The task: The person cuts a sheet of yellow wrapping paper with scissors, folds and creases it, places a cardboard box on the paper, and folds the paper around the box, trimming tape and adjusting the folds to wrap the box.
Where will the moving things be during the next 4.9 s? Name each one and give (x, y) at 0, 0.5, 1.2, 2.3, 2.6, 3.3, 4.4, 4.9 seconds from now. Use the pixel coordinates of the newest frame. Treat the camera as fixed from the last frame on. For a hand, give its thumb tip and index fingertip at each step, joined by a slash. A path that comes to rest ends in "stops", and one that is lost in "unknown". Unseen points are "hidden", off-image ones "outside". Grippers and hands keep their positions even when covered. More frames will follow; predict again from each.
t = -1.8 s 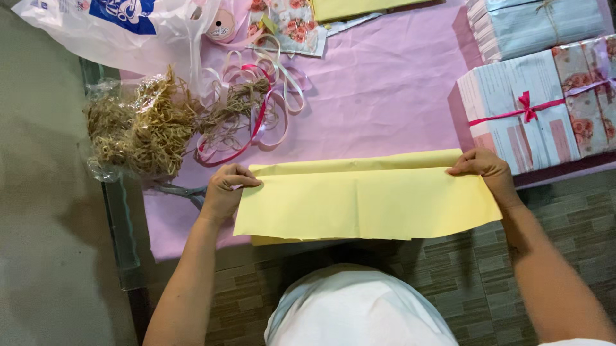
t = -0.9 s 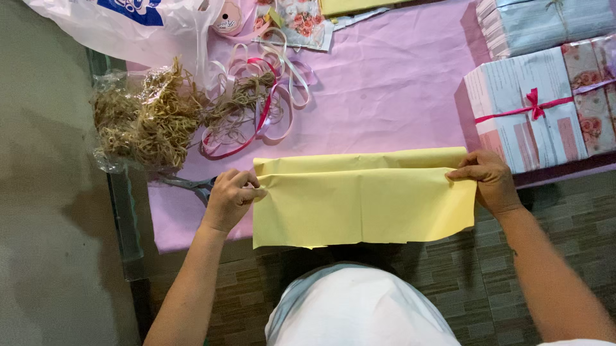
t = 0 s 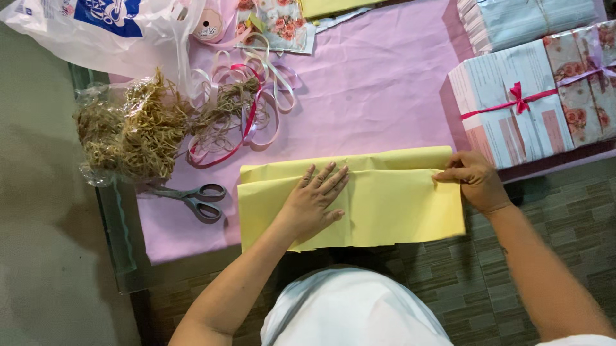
left hand: (344, 215)/(347, 175) (340, 213)/(340, 187) (284, 209)/(264, 168) (244, 219)/(214, 196) (243, 222)/(222, 193) (238, 197)/(242, 190) (240, 183)/(231, 158) (240, 200)/(232, 173)
right hand: (443, 181)/(437, 177) (339, 194)/(336, 170) (347, 200)/(360, 169) (440, 233)/(447, 222) (450, 215)/(450, 206) (449, 178)/(448, 170) (452, 173)/(452, 146) (457, 180)/(465, 140)

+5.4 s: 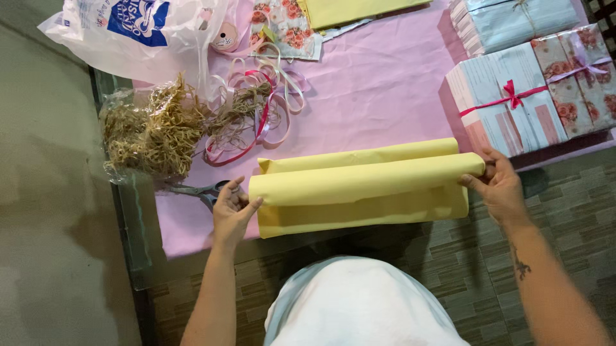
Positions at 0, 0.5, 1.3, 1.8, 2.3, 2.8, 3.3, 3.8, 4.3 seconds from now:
left hand: (260, 199)/(245, 177) (261, 197)/(246, 178) (269, 195)/(258, 183) (273, 195)/(257, 182) (273, 196)/(254, 182) (293, 190)/(294, 182) (347, 208)/(356, 178) (297, 209)/(315, 186) (301, 211)/(314, 187)
right hand: (464, 179)/(480, 149) (471, 170)/(484, 149) (454, 192)/(469, 172) (458, 183)/(472, 168) (453, 185)/(471, 173) (449, 185)/(467, 172) (448, 184)/(469, 173) (446, 186)/(466, 175) (327, 199)/(320, 171)

